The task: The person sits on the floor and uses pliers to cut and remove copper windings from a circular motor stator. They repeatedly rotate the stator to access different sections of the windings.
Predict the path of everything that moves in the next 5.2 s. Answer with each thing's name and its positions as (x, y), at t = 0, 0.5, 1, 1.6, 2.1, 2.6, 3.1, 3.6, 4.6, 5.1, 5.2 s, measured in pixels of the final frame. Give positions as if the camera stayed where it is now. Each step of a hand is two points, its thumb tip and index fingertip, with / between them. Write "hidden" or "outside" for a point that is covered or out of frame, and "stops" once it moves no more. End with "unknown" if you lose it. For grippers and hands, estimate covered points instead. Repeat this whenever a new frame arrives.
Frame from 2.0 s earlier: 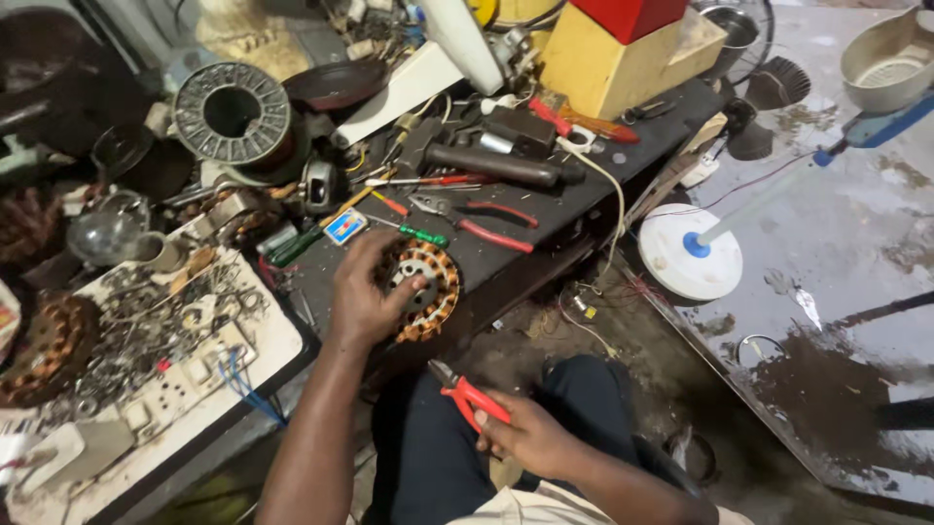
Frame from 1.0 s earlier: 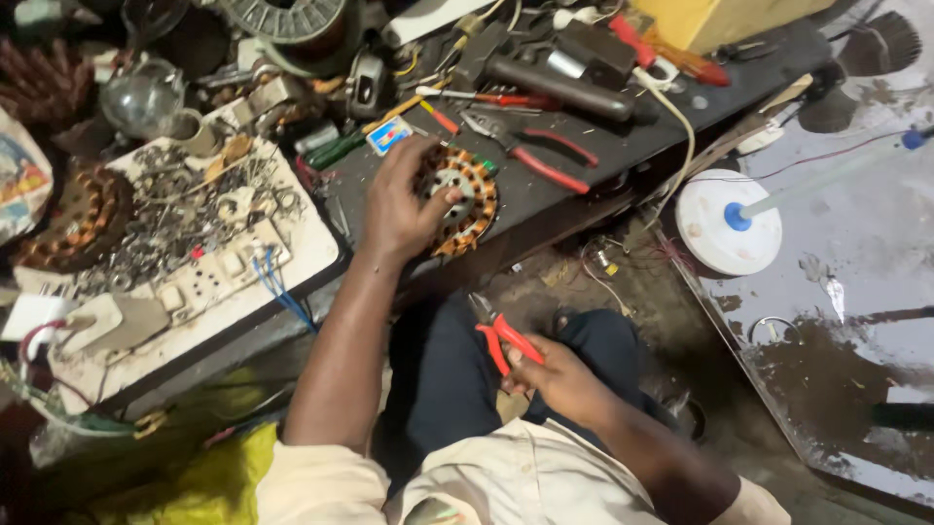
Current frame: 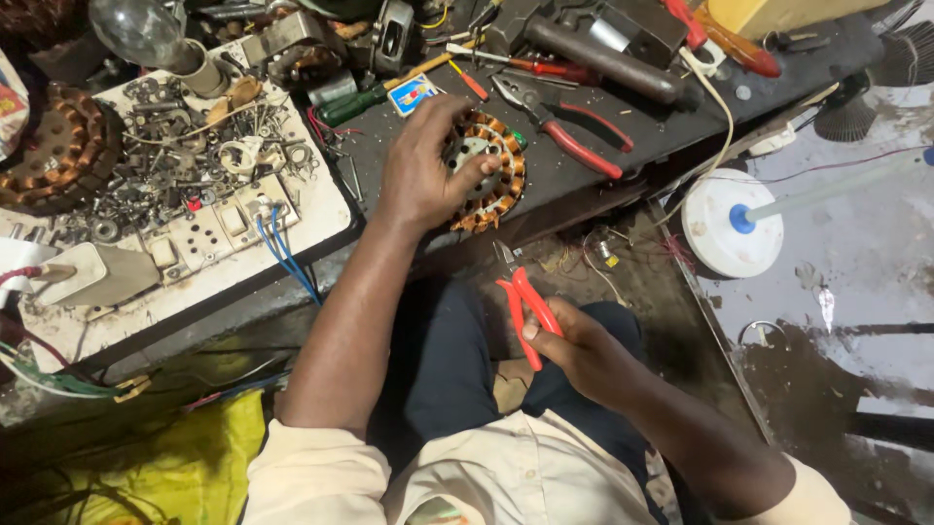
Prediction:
bright red-handled cutting pliers: (521, 293) (517, 282) (517, 272) (527, 266) (525, 269) (527, 271) (527, 267) (524, 271) (514, 268) (520, 263) (521, 263)
left hand: (497, 164)/(463, 110) (496, 171)/(463, 117) (503, 159)/(473, 103) (499, 167)/(462, 111) (503, 170)/(465, 114) (510, 173)/(482, 116) (500, 170)/(466, 118) stops
right hand: (529, 335)/(521, 331) (524, 313)/(523, 317) (523, 288)/(512, 287) (551, 274)/(532, 278) (557, 274)/(527, 283) (549, 270)/(523, 271) (524, 285)/(511, 282) (519, 300)/(510, 296) (509, 294)/(498, 276) (516, 291)/(504, 286) (516, 293)/(505, 290)

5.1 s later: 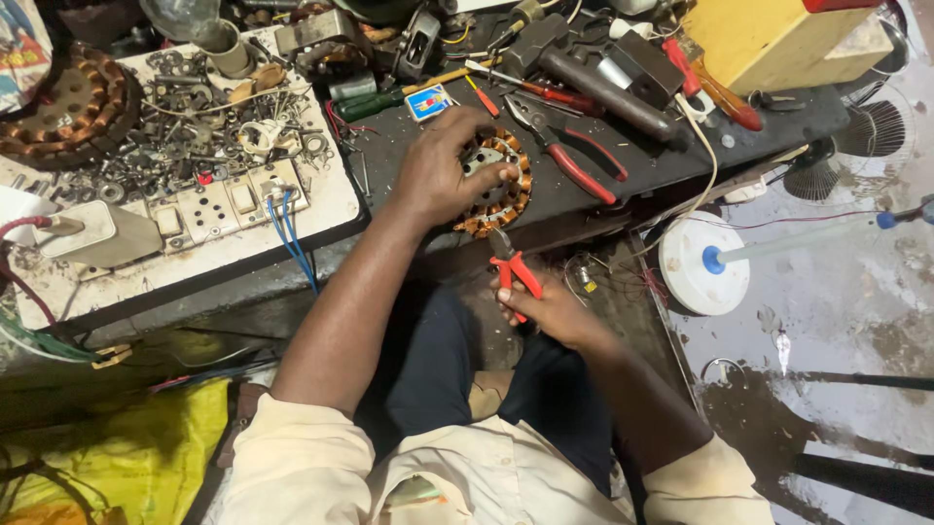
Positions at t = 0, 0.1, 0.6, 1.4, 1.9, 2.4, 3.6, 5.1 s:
circular motor stator with copper windings: (487, 178) (488, 177) (483, 183) (478, 193) (477, 195) (486, 191) (492, 178) (484, 182)
bright red-handled cutting pliers: (511, 268) (511, 268) (508, 274) (498, 281) (488, 279) (509, 272) (508, 263) (505, 261)
left hand: (512, 170)/(488, 124) (511, 168)/(489, 120) (514, 161)/(484, 127) (517, 179)/(484, 136) (505, 166)/(476, 129) (515, 145)/(481, 115) (498, 122)/(486, 125) (493, 125)/(484, 127)
right hand: (504, 294)/(493, 288) (503, 296)/(493, 292) (501, 312)/(492, 302) (478, 304)/(477, 292) (468, 296)/(472, 276) (500, 305)/(495, 297) (500, 285)/(488, 274) (497, 284)/(485, 280)

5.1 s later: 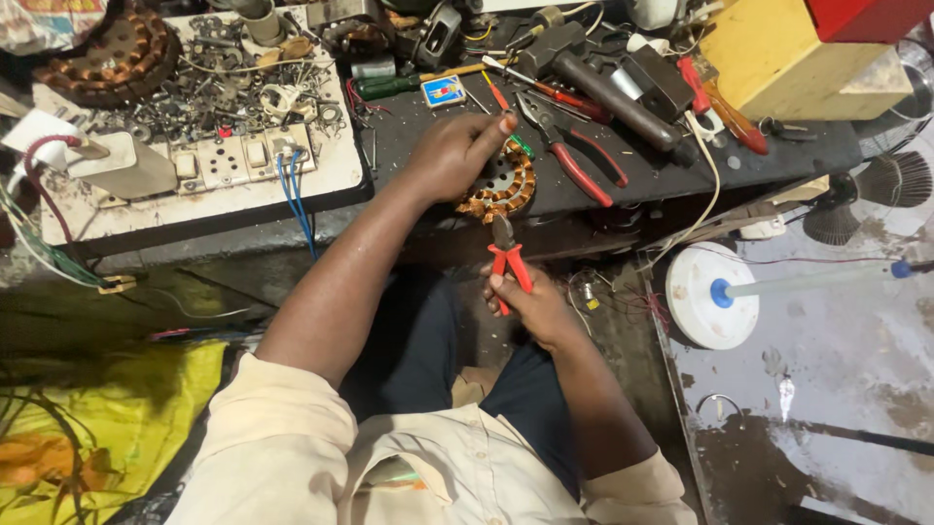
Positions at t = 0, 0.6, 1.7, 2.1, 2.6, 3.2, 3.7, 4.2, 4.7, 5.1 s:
bright red-handled cutting pliers: (506, 258) (506, 259) (523, 276) (523, 270) (528, 267) (530, 269) (510, 282) (501, 286) (510, 272) (509, 278)
left hand: (510, 122)/(501, 126) (518, 126)/(488, 156) (507, 146)/(500, 135) (504, 145)/(497, 136) (508, 147)/(498, 136) (520, 167)/(504, 138) (521, 173)/(505, 143) (518, 173)/(505, 140) (515, 160)/(501, 142) (513, 160)/(500, 141)
right hand: (496, 279)/(485, 275) (481, 278)/(482, 266) (516, 300)/(518, 289) (516, 288)/(516, 272) (526, 285)/(518, 286) (519, 280)/(519, 304) (491, 300)/(487, 292) (475, 295)/(479, 286) (488, 281)/(495, 268) (499, 293)/(490, 281)

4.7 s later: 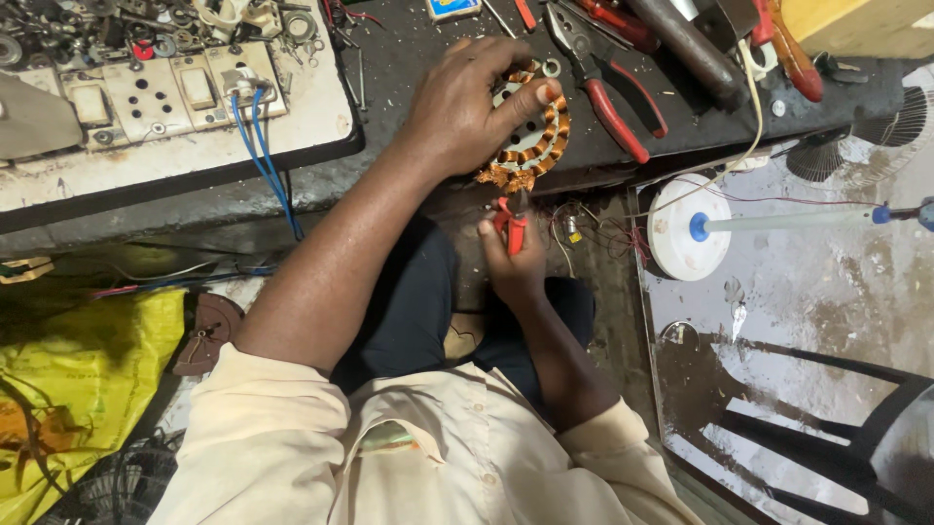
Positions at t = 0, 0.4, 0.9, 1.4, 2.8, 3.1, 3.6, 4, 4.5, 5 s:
circular motor stator with copper windings: (521, 128) (516, 127) (517, 126) (512, 124) (514, 134) (516, 132) (524, 135) (520, 140) stops
bright red-handled cutting pliers: (512, 217) (516, 231) (529, 236) (534, 233) (504, 230) (507, 233) (522, 232) (539, 299) (548, 291) (544, 255)
left hand: (549, 92)/(523, 57) (548, 93)/(524, 56) (563, 138)/(537, 51) (561, 141)/(535, 49) (558, 123)/(531, 62) (558, 125)/(532, 54) (554, 98)/(533, 58) (569, 105)/(546, 57) (565, 118)/(538, 56) (565, 117)/(549, 65)
right hand: (486, 227)/(494, 211) (505, 251)/(492, 232) (528, 256)/(512, 262) (536, 238)/(512, 241) (479, 236)/(482, 222) (483, 245)/(487, 226) (513, 250)/(501, 236) (526, 325)/(523, 309) (551, 323)/(536, 304) (547, 289)/(536, 253)

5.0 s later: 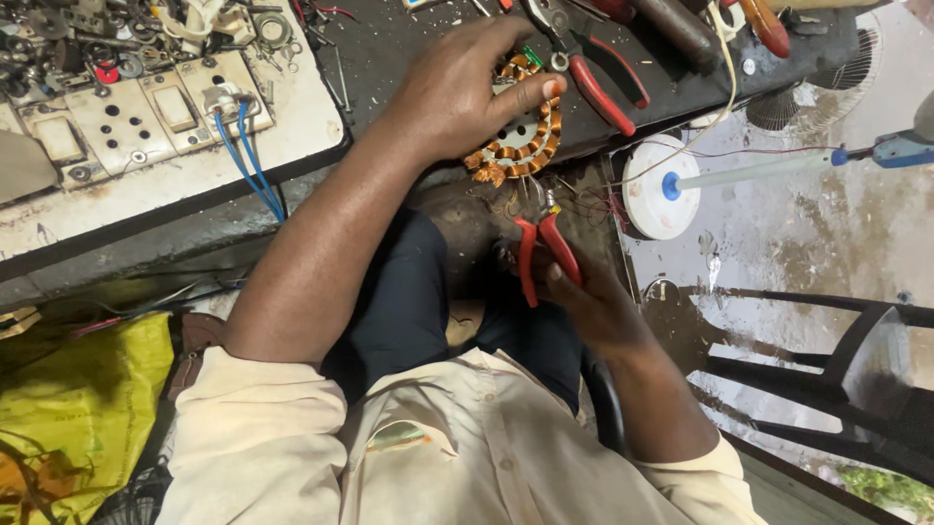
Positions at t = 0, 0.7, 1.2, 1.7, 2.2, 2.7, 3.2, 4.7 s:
bright red-handled cutting pliers: (540, 236) (540, 222) (536, 228) (514, 226) (520, 217) (513, 210) (524, 222) (517, 224)
left hand: (555, 90)/(531, 38) (552, 128)/outside (547, 135)/outside (547, 139)/(532, 14) (550, 93)/(521, 27) (545, 85)/(502, 47) (549, 90)/(514, 29) (545, 138)/(523, 40)
right hand: (547, 270)/(531, 235) (564, 247)/(539, 249) (544, 247)/(527, 251) (500, 261)/(492, 241) (503, 242)/(495, 236) (486, 227)/(490, 212) (528, 250)/(510, 246) (516, 257)/(496, 252)

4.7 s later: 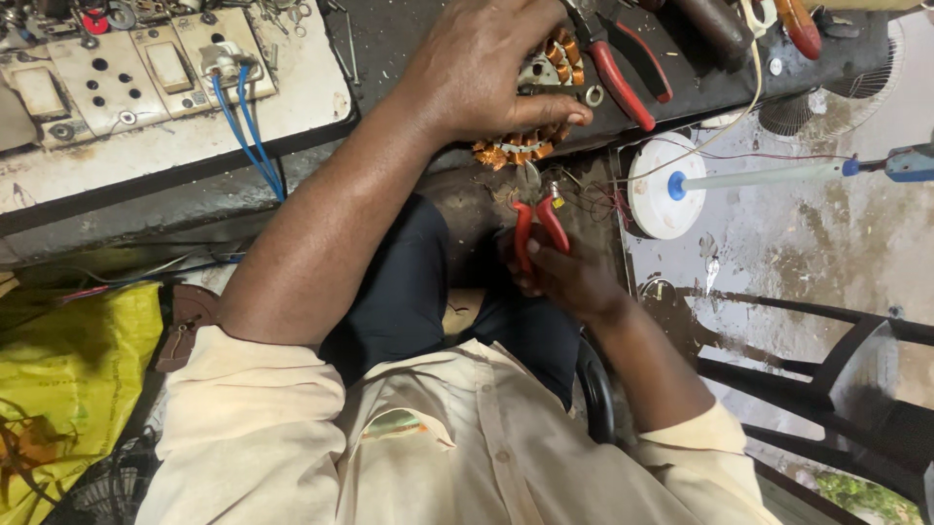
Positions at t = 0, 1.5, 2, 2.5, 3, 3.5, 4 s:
bright red-handled cutting pliers: (536, 216) (523, 196) (530, 196) (513, 187) (500, 185) (509, 188) (529, 185)
right hand: (533, 250)/(511, 243) (513, 216)/(499, 199) (516, 231)/(499, 219) (483, 209)/(487, 195) (470, 195)/(480, 188) (503, 202)/(488, 187) (520, 199)/(516, 185)

